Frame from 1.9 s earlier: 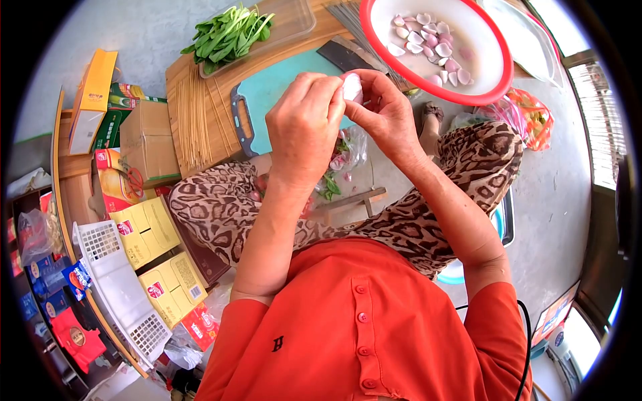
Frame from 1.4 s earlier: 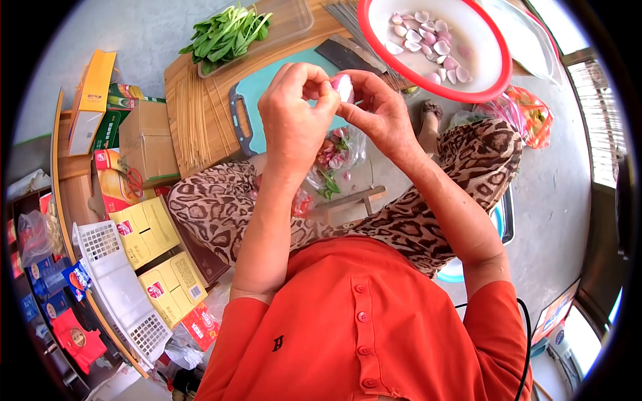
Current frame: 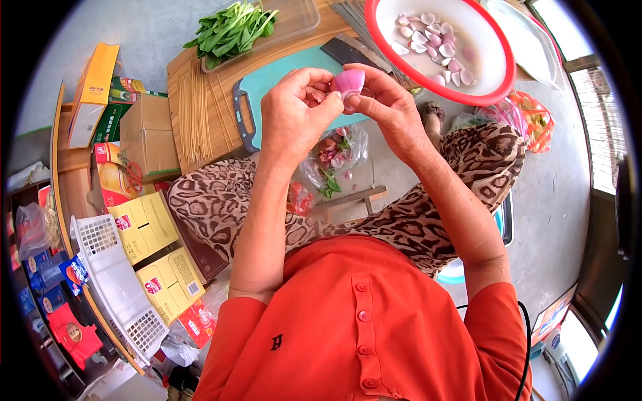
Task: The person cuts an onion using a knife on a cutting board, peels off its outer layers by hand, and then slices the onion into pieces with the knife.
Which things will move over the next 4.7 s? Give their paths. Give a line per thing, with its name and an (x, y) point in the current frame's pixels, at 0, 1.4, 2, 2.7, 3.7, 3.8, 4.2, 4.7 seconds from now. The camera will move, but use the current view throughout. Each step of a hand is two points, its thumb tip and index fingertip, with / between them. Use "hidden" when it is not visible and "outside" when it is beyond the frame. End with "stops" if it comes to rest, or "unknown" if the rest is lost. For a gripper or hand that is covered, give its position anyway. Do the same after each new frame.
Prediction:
left hand: (337, 96)/(333, 80) (327, 92)/(323, 91) (329, 91)/(326, 87) (307, 88)/(305, 89) (332, 93)/(327, 84) (332, 94)/(326, 83) (333, 95)/(327, 82) (335, 92)/(331, 87)
right hand: (351, 99)/(347, 69) (350, 98)/(353, 66) (346, 103)/(354, 70) (362, 89)/(351, 75) (351, 98)/(353, 70) stops

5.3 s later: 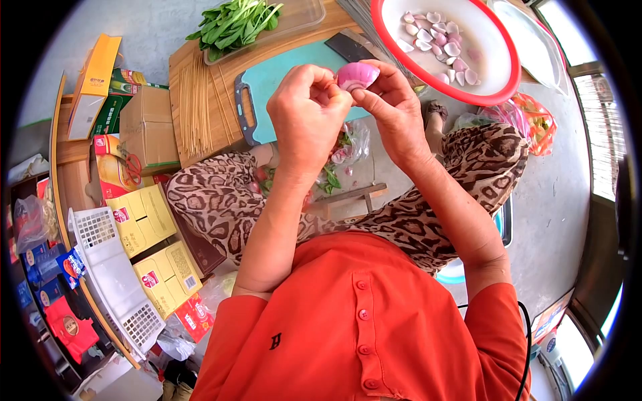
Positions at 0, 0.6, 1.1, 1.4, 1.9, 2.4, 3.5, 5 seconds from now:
large red onion wedge: (356, 76) (365, 72) (367, 72) (358, 78) (356, 90) (354, 89) (352, 89) (359, 84)
left hand: (334, 86)/(329, 85) (312, 89)/(313, 89) (313, 123)/(313, 119) (322, 113)/(322, 101) (334, 94)/(333, 82) (345, 108)/(339, 86) (326, 100)/(325, 89) (315, 93)/(316, 92)
right hand: (355, 92)/(363, 64) (374, 76)/(368, 68) (381, 74)/(373, 73) (371, 80)/(359, 69) (376, 91)/(342, 74) (368, 92)/(340, 73) (358, 102)/(349, 66) (375, 86)/(352, 71)

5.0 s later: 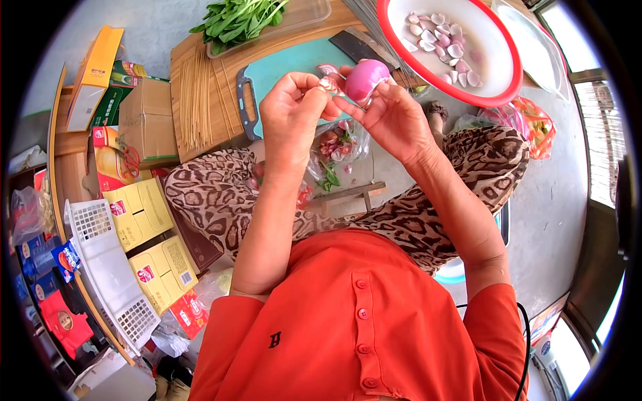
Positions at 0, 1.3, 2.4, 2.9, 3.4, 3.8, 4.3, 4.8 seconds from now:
large red onion wedge: (366, 80) (352, 97) (346, 98) (291, 96) (287, 91) (282, 87) stops
small red onion wedge: (327, 70) (327, 70) (327, 70) (327, 70) (327, 70) (336, 70) (358, 75) (365, 68)
left hand: (322, 87)/(323, 86) (335, 95)/(336, 86) (334, 101)/(329, 82) (285, 91)/(284, 87) (294, 80)/(293, 57) (325, 77)/(335, 65) (352, 85)/(359, 64) (346, 81)/(346, 69)
right hand: (381, 82)/(359, 67) (358, 110)/(349, 81) (349, 114)/(348, 82) (343, 117)/(344, 94) (349, 108)/(346, 91) (360, 94)/(357, 84) (363, 74)/(351, 73) (371, 70)/(359, 64)

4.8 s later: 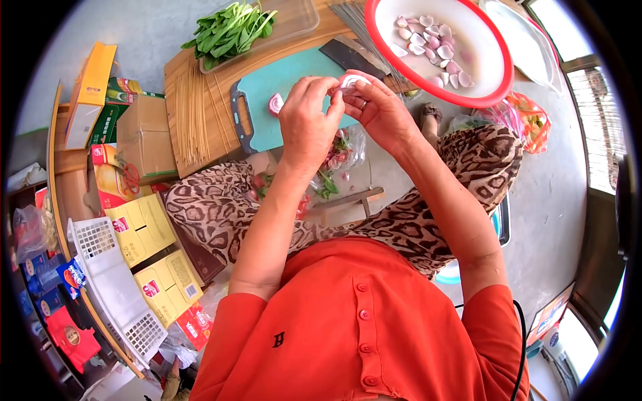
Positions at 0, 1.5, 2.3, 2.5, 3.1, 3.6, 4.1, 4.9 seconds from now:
small red onion wedge: (352, 82) (351, 86) (350, 86) (353, 86) (349, 90) (351, 86) (348, 90) (345, 93)
left hand: (336, 94)/(335, 82) (322, 96)/(319, 93) (325, 96)/(319, 94) (329, 95)/(327, 88) (324, 96)/(321, 95) (331, 101)/(327, 90) (325, 103)/(323, 98) (324, 105)/(323, 95)
right hand: (360, 81)/(349, 75) (357, 84)/(350, 76) (355, 86)/(350, 76) (356, 85)/(352, 75) (349, 91)/(351, 78) (363, 82)/(354, 78) (358, 86)/(347, 79) (351, 90)/(347, 83)

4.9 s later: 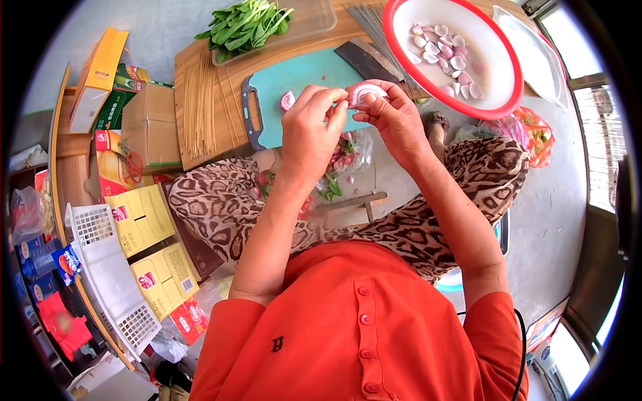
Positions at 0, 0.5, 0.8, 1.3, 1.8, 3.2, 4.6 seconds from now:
small red onion wedge: (366, 95) (361, 100) (361, 103) (352, 101) stops
left hand: (342, 105)/(342, 96) (325, 104)/(322, 96) (350, 105)/(349, 95) (337, 101)/(333, 98) (345, 104)/(344, 94) (350, 108)/(346, 93) (339, 105)/(335, 101)
right hand: (370, 93)/(365, 85) (361, 101)/(359, 85) (352, 118)/(360, 91) (351, 120)/(352, 85) (352, 118)/(352, 87) (355, 113)/(352, 88) (354, 119)/(355, 91)

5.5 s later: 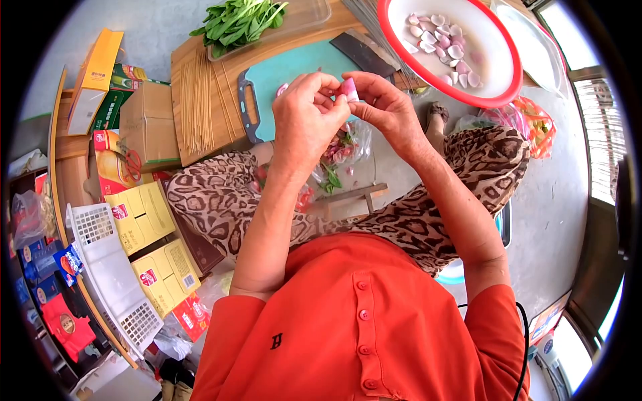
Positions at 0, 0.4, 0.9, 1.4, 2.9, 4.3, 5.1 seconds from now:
small red onion wedge: (348, 90) (349, 90) (350, 89) (345, 91) (362, 85) stops
left hand: (347, 96)/(338, 90) (340, 96)/(335, 88) (340, 97)/(334, 93) (329, 94)/(324, 94) (349, 104)/(344, 94) (343, 99)/(337, 92) (336, 98)/(337, 94)
right hand: (349, 106)/(345, 77) (346, 105)/(347, 76) (347, 104)/(347, 77) (346, 106)/(345, 79) (368, 85)/(356, 85) stops

